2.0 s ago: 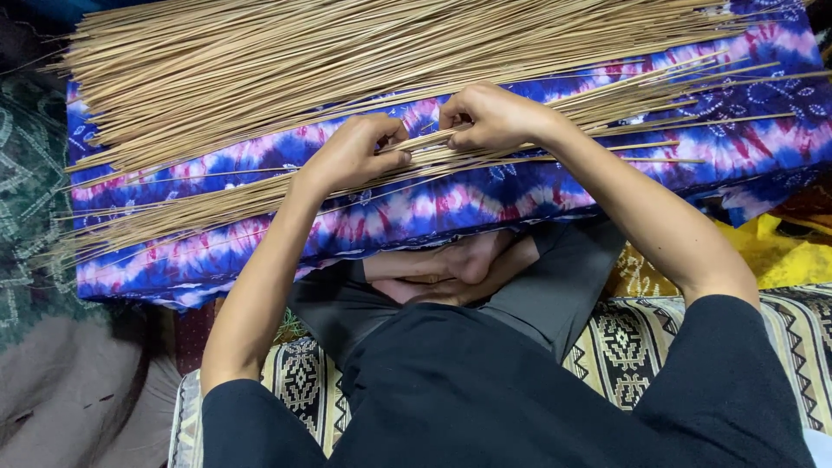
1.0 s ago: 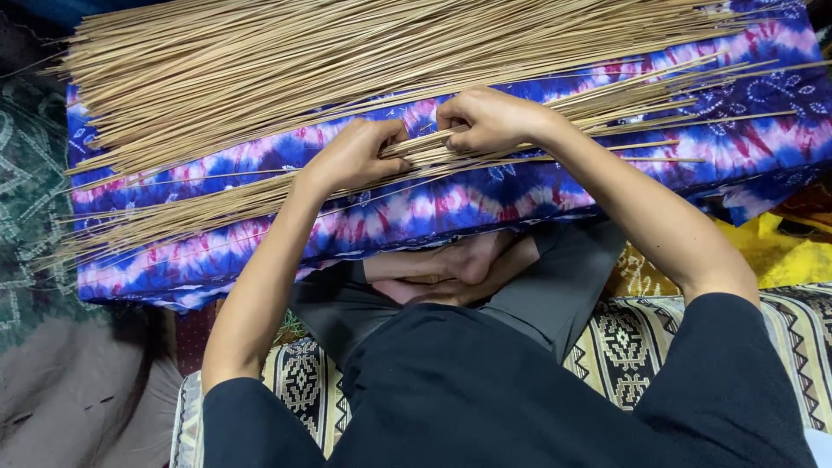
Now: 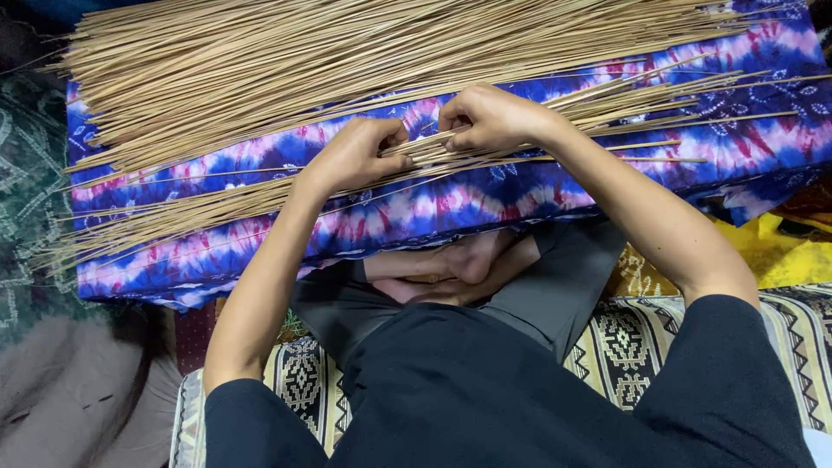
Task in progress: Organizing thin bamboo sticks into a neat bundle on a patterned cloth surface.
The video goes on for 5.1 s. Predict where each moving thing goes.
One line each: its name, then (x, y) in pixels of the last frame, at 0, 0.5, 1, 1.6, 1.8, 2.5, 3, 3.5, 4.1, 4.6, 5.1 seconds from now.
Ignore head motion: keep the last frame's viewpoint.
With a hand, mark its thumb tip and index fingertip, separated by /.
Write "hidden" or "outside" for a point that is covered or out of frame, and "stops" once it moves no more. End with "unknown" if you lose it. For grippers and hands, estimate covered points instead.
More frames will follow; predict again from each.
left hand: (410, 164)/(389, 156) (409, 156)/(390, 155) (416, 169)/(405, 157) (408, 158)/(399, 165) (404, 160)/(404, 159) (401, 148)/(392, 154) (398, 153)/(392, 155) (408, 147)/(405, 145) (418, 146)/(410, 149) (415, 158)/(407, 151) (412, 154)/(409, 155)

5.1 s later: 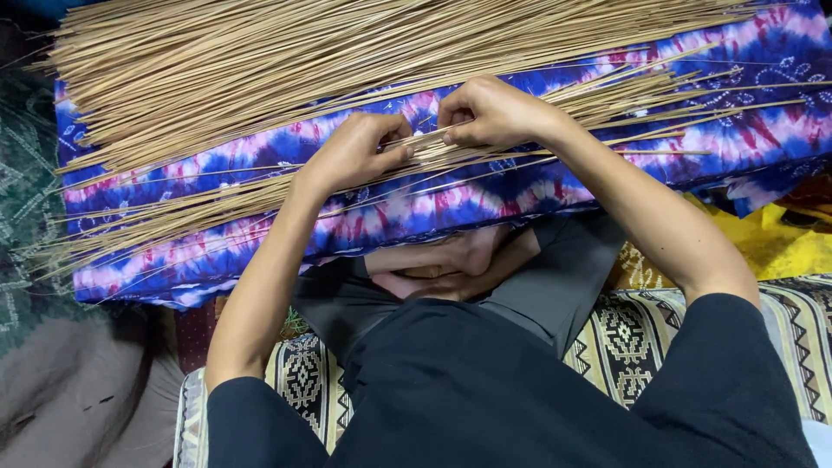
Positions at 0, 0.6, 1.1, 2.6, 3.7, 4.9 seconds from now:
right hand: (444, 139)/(448, 142) (445, 141)/(450, 140) (444, 142)/(450, 142) (443, 139)/(448, 139) (450, 138)/(450, 135) (467, 130)/(477, 137)

